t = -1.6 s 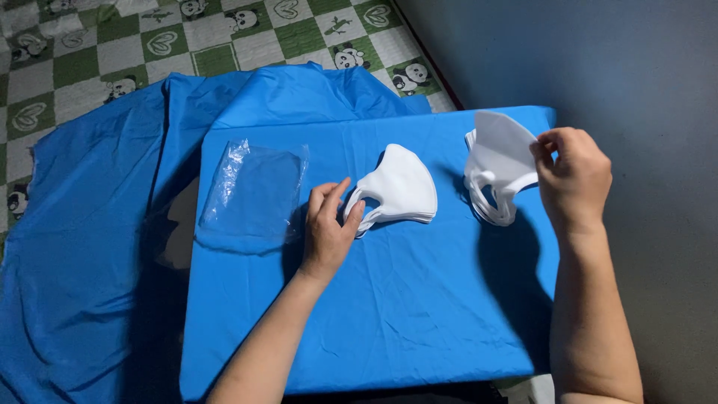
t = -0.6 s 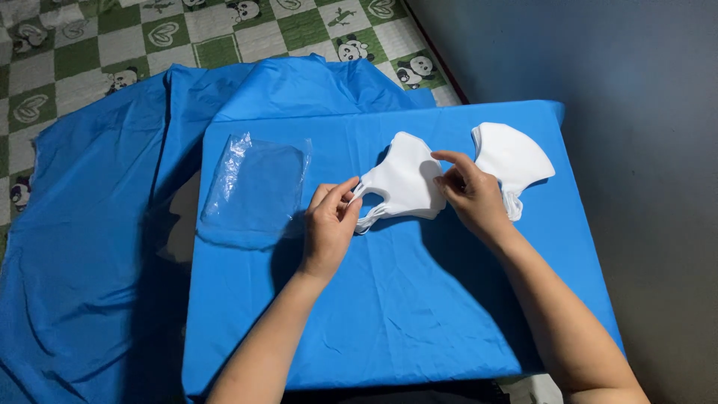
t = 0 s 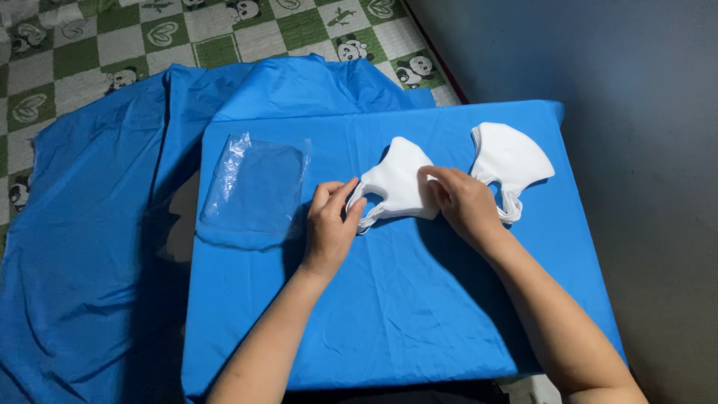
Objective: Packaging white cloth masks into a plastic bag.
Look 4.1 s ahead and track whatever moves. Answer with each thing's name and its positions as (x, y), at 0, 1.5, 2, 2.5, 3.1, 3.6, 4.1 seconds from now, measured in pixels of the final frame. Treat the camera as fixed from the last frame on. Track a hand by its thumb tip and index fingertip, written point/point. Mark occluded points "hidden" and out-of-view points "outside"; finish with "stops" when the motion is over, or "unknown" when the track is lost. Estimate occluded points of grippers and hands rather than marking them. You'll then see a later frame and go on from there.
white cloth mask: (512, 156) (500, 152) (502, 155) (464, 154) (403, 172) (398, 178) (402, 179)
left hand: (362, 199)/(355, 178) (363, 200)/(348, 176) (360, 201)/(347, 176) (376, 217)/(360, 168) (353, 197)/(349, 172) (355, 201)/(355, 178) (362, 200)/(350, 178)
right hand: (435, 184)/(424, 167) (506, 167)/(535, 143) (534, 151)/(538, 148) (507, 157)/(512, 149) (439, 179)/(440, 154) (435, 184)/(425, 172) (491, 158)/(495, 133)

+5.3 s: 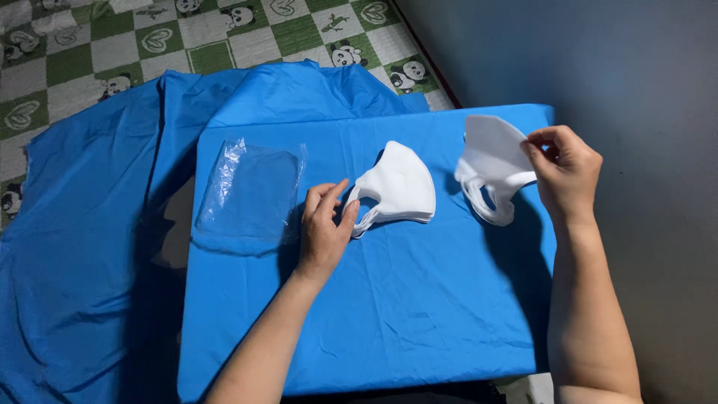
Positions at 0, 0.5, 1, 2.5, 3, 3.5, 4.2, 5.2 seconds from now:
white cloth mask: (495, 151) (400, 190) (399, 178) (399, 182) (399, 182) (399, 182) hidden hidden
white cloth mask: hidden (508, 155) (508, 155) (496, 156) (502, 151) (399, 198) (398, 178) (398, 183)
left hand: (355, 204)/(347, 181) (379, 221)/(358, 170) (354, 203)/(352, 178) (355, 201)/(347, 180) (353, 201)/(345, 180) (381, 227)/(359, 176) (354, 205)/(350, 179) (361, 205)/(350, 184)
right hand: (528, 145)/(528, 143) (440, 191)/(440, 164) (437, 182)/(431, 157) (506, 172)/(528, 143) (538, 147)/(538, 145) (444, 193)/(438, 181) (432, 179)/(430, 162) (446, 176)/(436, 160)

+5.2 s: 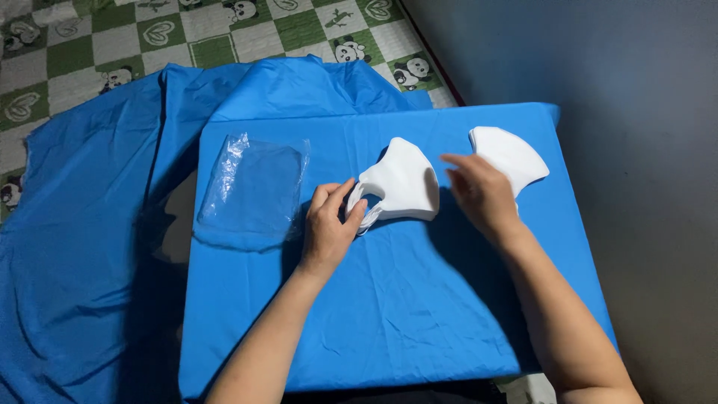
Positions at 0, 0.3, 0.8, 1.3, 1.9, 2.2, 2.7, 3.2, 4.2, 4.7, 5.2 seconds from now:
white cloth mask: (509, 156) (509, 156) (509, 156) (509, 156) (497, 156) (500, 155) (410, 168) (401, 177) stops
left hand: (362, 201)/(352, 179) (364, 200)/(352, 178) (362, 201)/(351, 177) (362, 201)/(350, 180) (362, 199)/(352, 178) (361, 201)/(348, 179) (375, 211)/(360, 172) (356, 201)/(352, 176) (362, 201)/(350, 177) (359, 198)/(348, 178) (356, 198)/(348, 177)
right hand: (448, 173)/(438, 157) (514, 158)/(531, 128) (512, 163)/(526, 161) (513, 164)/(531, 143) (514, 165)/(525, 140) (528, 155)/(534, 149) (445, 181)/(447, 149) (433, 182)/(428, 156) (485, 162)/(486, 135) (505, 168)/(530, 151) (527, 150)/(530, 148)

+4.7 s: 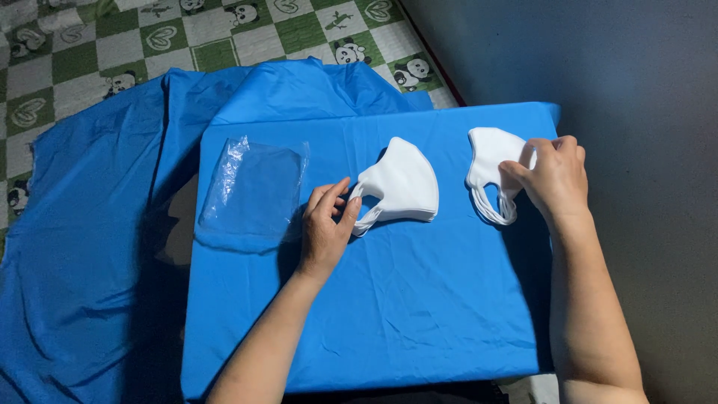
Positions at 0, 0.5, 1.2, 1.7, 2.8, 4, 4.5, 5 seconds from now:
white cloth mask: (497, 157) (499, 156) (408, 173) (399, 177) stops
right hand: (506, 168)/(531, 150) (527, 149)/(531, 147) (443, 180)/(445, 159) (432, 179)/(429, 157) (432, 181)/(422, 170) (501, 172)/(520, 134) (502, 171)/(512, 128) (523, 155)/(525, 148)

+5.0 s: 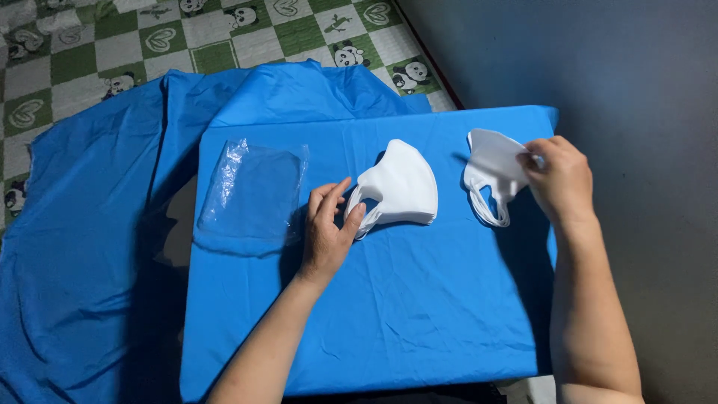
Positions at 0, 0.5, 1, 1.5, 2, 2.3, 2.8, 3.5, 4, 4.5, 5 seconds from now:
white cloth mask: (498, 160) (405, 214) (399, 173) (405, 178) (402, 180) (400, 179) (400, 179) (400, 179) (400, 179) hidden hidden
white cloth mask: hidden (502, 159) (502, 159) (502, 159) (502, 159) (502, 159) (502, 159) (498, 163) (453, 167) (406, 170) (401, 182)
left hand: (361, 207)/(348, 181) (398, 263)/(371, 186) (351, 205)/(342, 176) (360, 207)/(350, 180) (362, 208)/(357, 180) (364, 206)/(355, 181) (362, 208)/(352, 183) (361, 208)/(351, 182) (364, 219)/(353, 174) (356, 206)/(344, 174) (360, 209)/(352, 181)
right hand: (525, 157)/(527, 151) (446, 194)/(438, 187) (438, 181)/(441, 146) (440, 185)/(436, 155) (434, 188)/(423, 171) (488, 161)/(490, 134) (514, 173)/(534, 138) (530, 162)/(529, 152) (501, 169)/(503, 156) (442, 180)/(444, 149) (438, 184)/(427, 167)

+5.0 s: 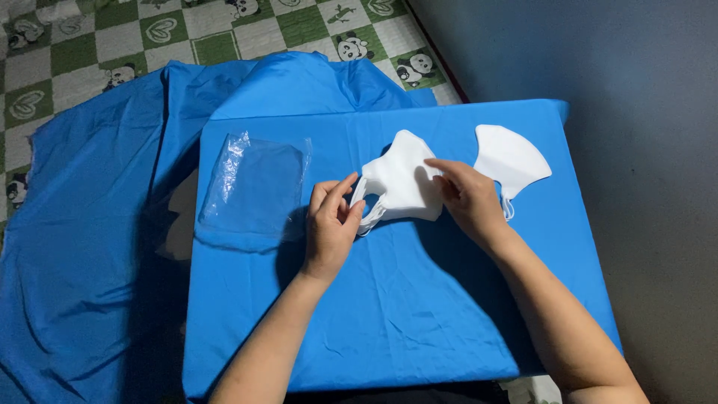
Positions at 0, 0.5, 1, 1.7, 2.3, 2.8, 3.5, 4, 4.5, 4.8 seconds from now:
white cloth mask: (512, 157) (512, 157) (500, 153) (485, 167) (413, 159) (404, 173) (399, 166) (399, 166) (399, 166) hidden
white cloth mask: hidden hidden hidden (503, 153) (503, 153) (503, 153) (503, 153) (498, 157) (422, 188) (406, 160)
left hand: (360, 203)/(353, 174) (361, 200)/(349, 175) (360, 199)/(347, 173) (363, 209)/(352, 173) (353, 197)/(343, 168) (358, 204)/(352, 176) (357, 200)/(347, 172) (368, 206)/(361, 180) (401, 239)/(377, 182) (353, 198)/(342, 168)
right hand: (440, 179)/(429, 161) (495, 157)/(498, 131) (511, 166)/(538, 128) (524, 163)/(524, 154) (445, 169)/(451, 136) (439, 180)/(431, 158) (521, 167)/(542, 130) (525, 160)/(528, 153) (462, 187)/(461, 176) (443, 171)/(448, 137)

